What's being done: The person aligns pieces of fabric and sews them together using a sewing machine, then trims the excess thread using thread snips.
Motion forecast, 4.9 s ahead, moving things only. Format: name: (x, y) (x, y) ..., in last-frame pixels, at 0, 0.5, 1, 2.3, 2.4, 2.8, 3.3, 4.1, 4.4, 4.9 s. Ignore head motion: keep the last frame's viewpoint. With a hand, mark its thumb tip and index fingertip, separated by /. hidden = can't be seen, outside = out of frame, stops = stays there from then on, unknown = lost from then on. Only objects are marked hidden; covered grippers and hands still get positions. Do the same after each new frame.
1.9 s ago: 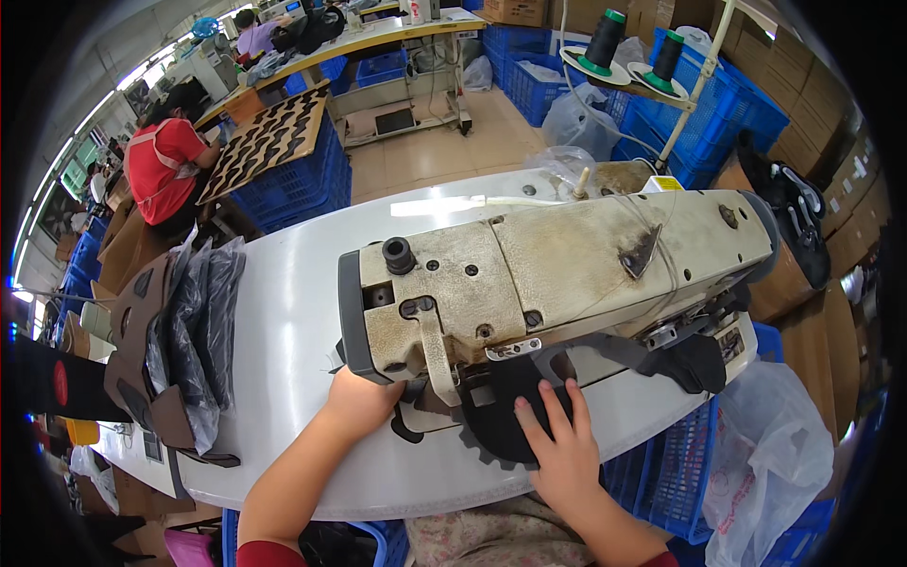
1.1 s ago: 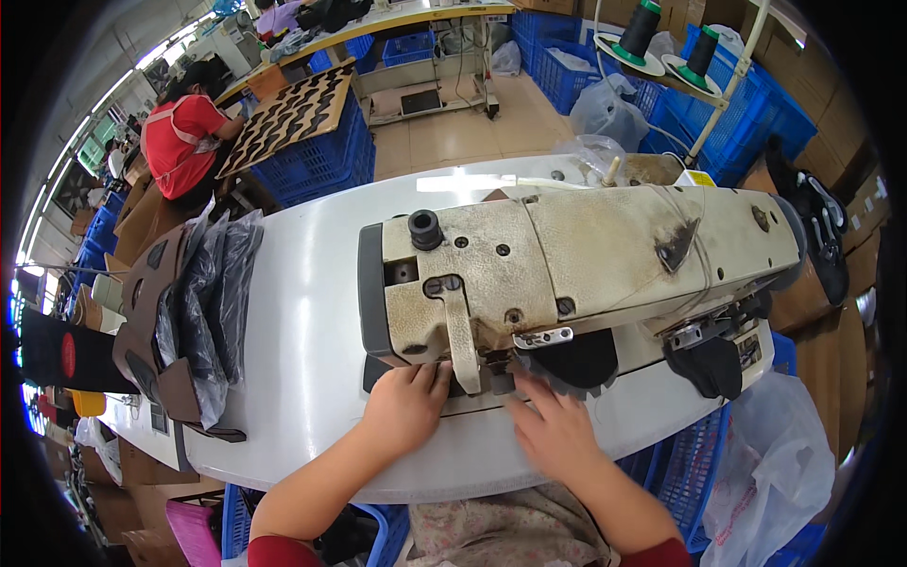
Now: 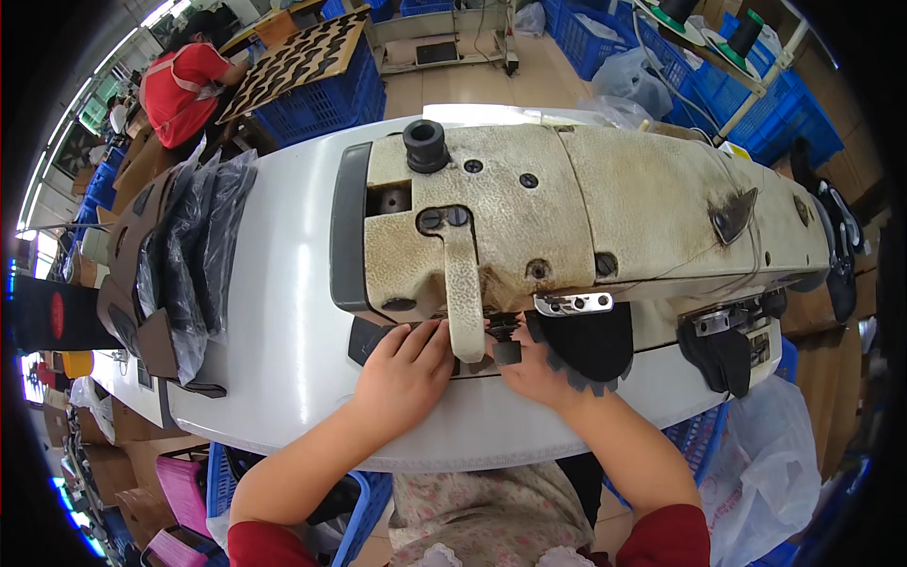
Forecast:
brown shoe upper with black patches: (578, 340) (582, 341) (584, 351) (586, 340) (585, 339) (586, 335) (586, 323) stops
left hand: (435, 371)/(450, 336) (439, 366)/(441, 340) (431, 368)/(441, 341) (430, 359)/(437, 340) (428, 356)/(443, 336) (423, 352)/(434, 337) (433, 321)/(438, 290) (430, 316)/(435, 297) stops
right hand: (503, 340)/(500, 340) (500, 334)/(501, 328) (499, 345)/(506, 337) (498, 330)/(503, 312) (498, 330)/(503, 311) (495, 326)/(497, 307) (501, 306)/(501, 279) (514, 290)/(504, 272) (517, 289)/(506, 274) (511, 286)/(498, 271)

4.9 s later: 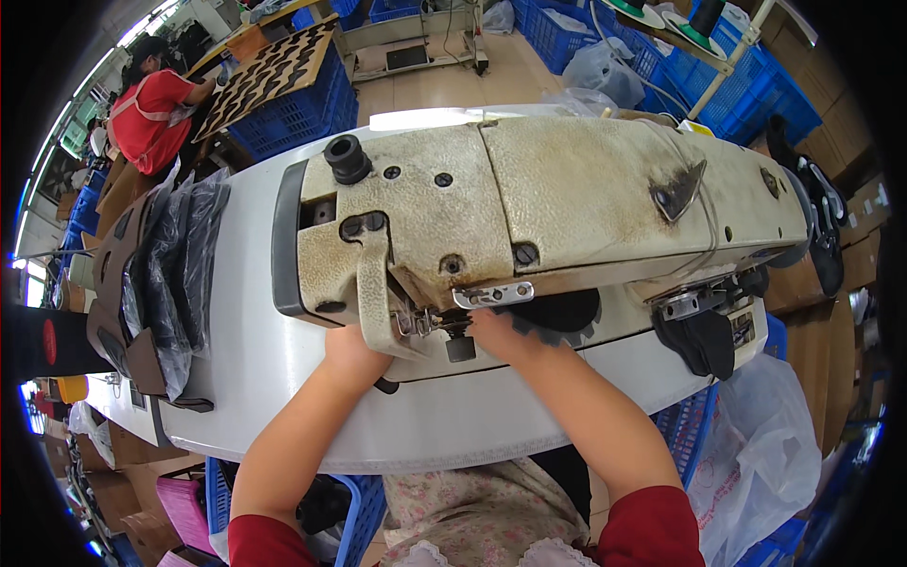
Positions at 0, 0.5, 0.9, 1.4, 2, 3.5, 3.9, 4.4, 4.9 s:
brown shoe upper with black patches: (556, 312) (558, 314) (556, 312) (550, 308) (536, 305) (528, 290) (503, 281) (429, 110) (315, 234)
black thread snips: hidden hidden hidden hidden hidden (740, 331) (735, 333) (784, 322) (484, 413)
left hand: (396, 318)/(400, 296) (400, 311)/(399, 281) (400, 310)/(402, 288) (396, 317)/(397, 296) (396, 316)/(397, 291) (388, 310)/(399, 297) (376, 302)/(400, 281) (408, 260)/(421, 234) (341, 339)/(330, 294)
right hand: (481, 284)/(465, 270) (484, 282)/(476, 263) (491, 283)/(485, 266) (488, 277)/(478, 259) (531, 483)/(509, 463) (790, 230)/(782, 235) (737, 332)/(733, 320) (781, 323)/(783, 309) (494, 430)/(491, 397)

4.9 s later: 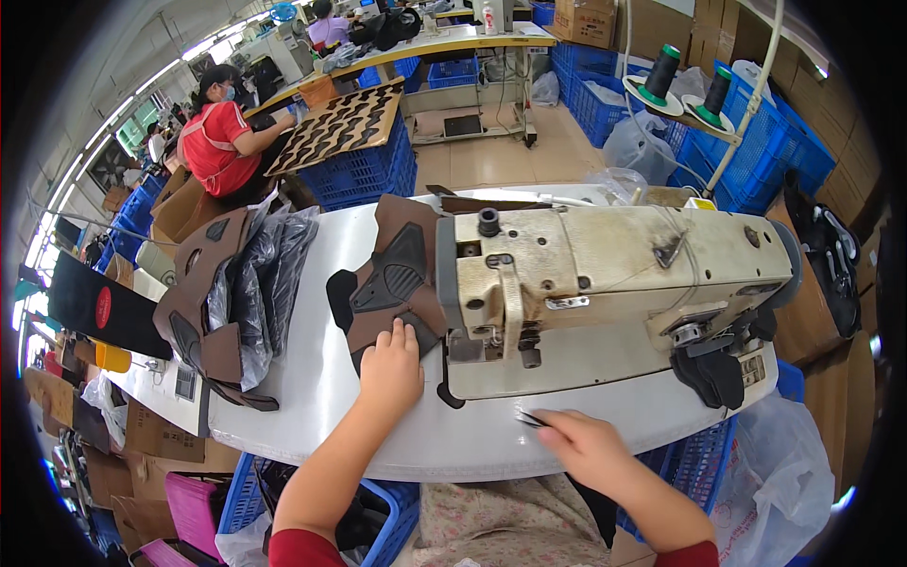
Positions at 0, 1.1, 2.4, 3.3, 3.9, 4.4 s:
brown shoe upper with black patches: (400, 276) (413, 280) (376, 303) (366, 307) stops
black thread snips: (536, 421) (461, 353) (395, 423) (392, 453) (419, 431) (389, 426)
left hand: (411, 367)/(406, 328) (420, 370)/(411, 338) (370, 381)/(371, 359) (381, 386)/(369, 378) (389, 443)/(364, 443) (352, 430)/(334, 428)
right hand: (542, 438)/(540, 414) (465, 371)/(474, 347) (392, 439)/(396, 416) (392, 469)/(399, 457) (428, 443)/(426, 422) (396, 432)/(387, 416)

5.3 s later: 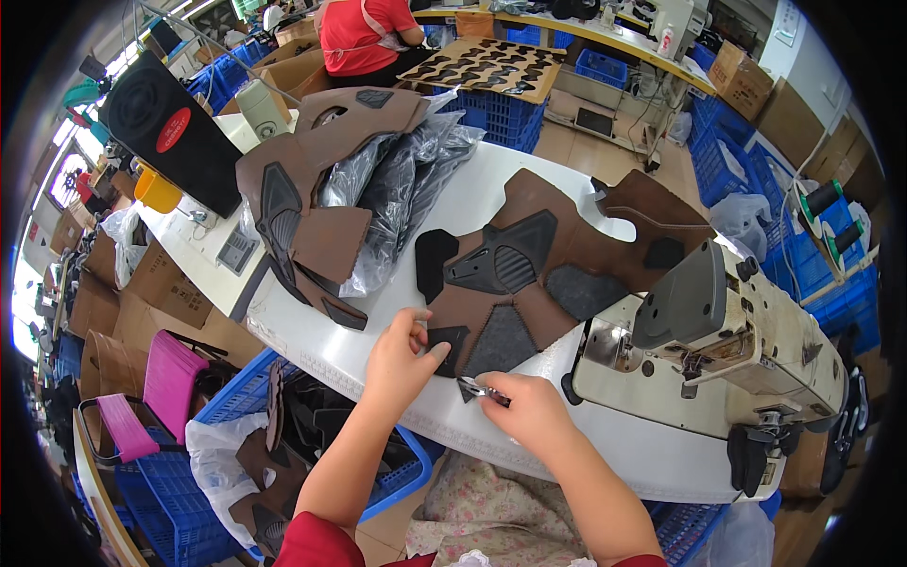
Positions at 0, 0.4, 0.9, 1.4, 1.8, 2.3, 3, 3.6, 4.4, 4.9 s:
brown shoe upper with black patches: (522, 266) (522, 266) (529, 264) (463, 212) (324, 373) (364, 417) (379, 417) (397, 431) (411, 431) (408, 444)
black thread snips: (486, 393) (489, 391) (507, 454) (507, 472) (483, 493) (425, 456) (455, 549) (468, 518) (491, 514) (507, 523)
left hand: (444, 352)/(427, 319) (445, 350)/(427, 319) (452, 327)/(439, 300) (302, 331)/(301, 237) (205, 468)/(203, 414) (284, 512)/(274, 473) (399, 457)/(391, 433) (400, 461)/(412, 451) (419, 460)/(423, 454) (415, 463)/(397, 460)
right hand: (484, 404)/(482, 383) (483, 403)/(481, 382) (497, 469)/(483, 441) (491, 492)/(485, 459) (469, 481)/(456, 456) (417, 472)/(414, 448) (441, 565)/(422, 533) (456, 534)/(439, 496) (467, 535)/(458, 495) (491, 538)/(494, 504)

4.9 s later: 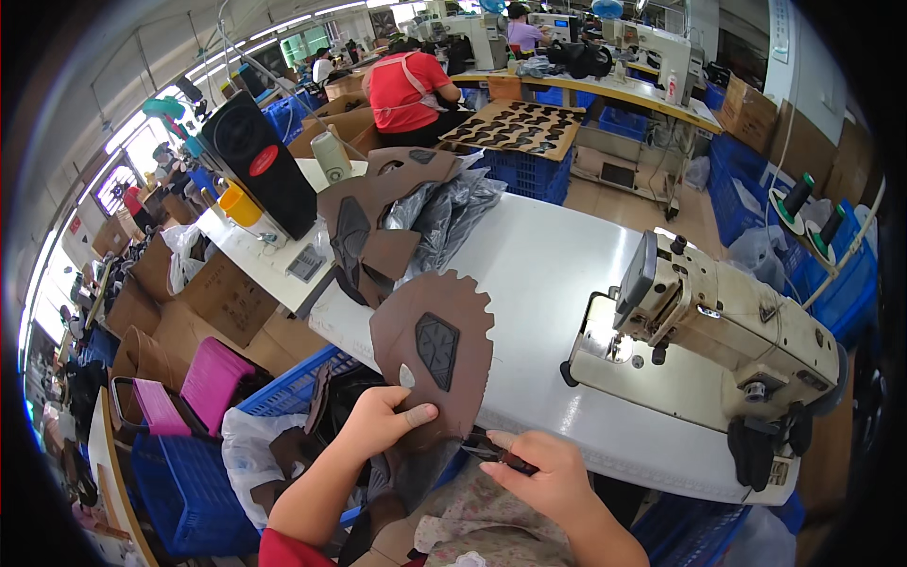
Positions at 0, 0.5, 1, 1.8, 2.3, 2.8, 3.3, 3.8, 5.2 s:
brown shoe upper with black patches: (432, 397) (441, 400) (470, 439) (285, 484) (305, 464) hidden hidden hidden hidden
brown shoe upper with black patches: (361, 210) (361, 210) (361, 210) (361, 210) (361, 210) (372, 201) (332, 198) (313, 209) (387, 392)
black thread snips: (503, 456) (502, 452) (541, 432) (583, 408) (571, 423) (560, 428) (480, 385) hidden hidden
left hand: (435, 409)/(422, 416) (442, 412)/(407, 420) (480, 463)/(441, 455) (291, 468)/(273, 466) (275, 404)/(270, 407) (409, 203)/(390, 179) (345, 178)/(337, 145) (319, 162)/(330, 131) (424, 369)/(325, 245)
right hand: (489, 469)/(494, 437) (490, 464)/(495, 434) (619, 513)/(584, 500) (600, 406)/(572, 400) (586, 415)/(556, 410) (572, 420)/(540, 416) (493, 391)/(484, 369) (485, 481)/(476, 464) (500, 538)/(505, 475)

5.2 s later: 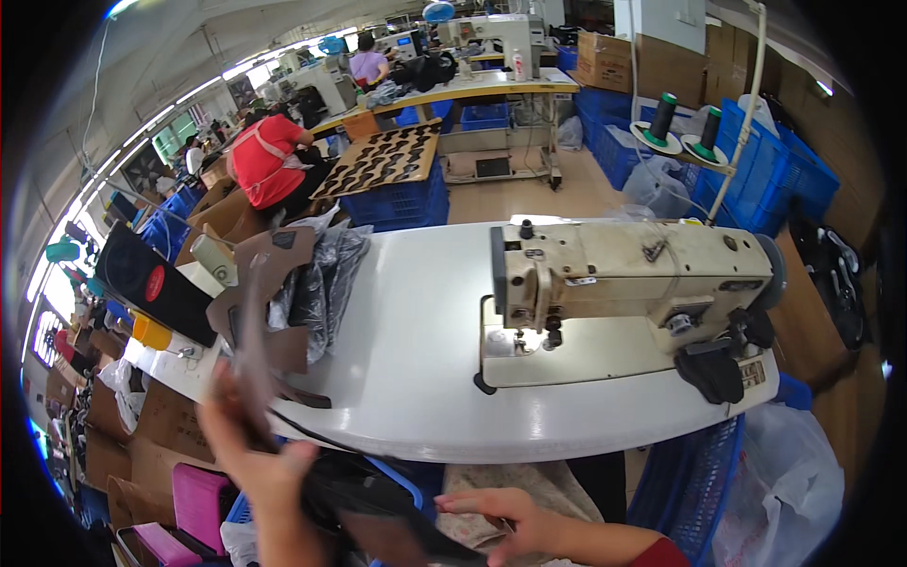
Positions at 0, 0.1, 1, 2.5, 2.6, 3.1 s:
brown shoe upper with black patches: (305, 468) (365, 460) (528, 458) (520, 443) (524, 444) (541, 447)
black fabric patch: (711, 376) (711, 376) (711, 376) (704, 370) (705, 369) (693, 391)
left hand: (309, 443)/(208, 362) (380, 428)/(295, 379) (462, 425)/(484, 392) (477, 414)/(505, 386) (476, 415)/(507, 386) (487, 419)/(512, 386)
right hand: (473, 557)/(447, 502) (511, 562)/(493, 507) (636, 420)/(636, 411) (705, 401)/(721, 354) (706, 403)/(722, 353) (691, 430)/(692, 377)

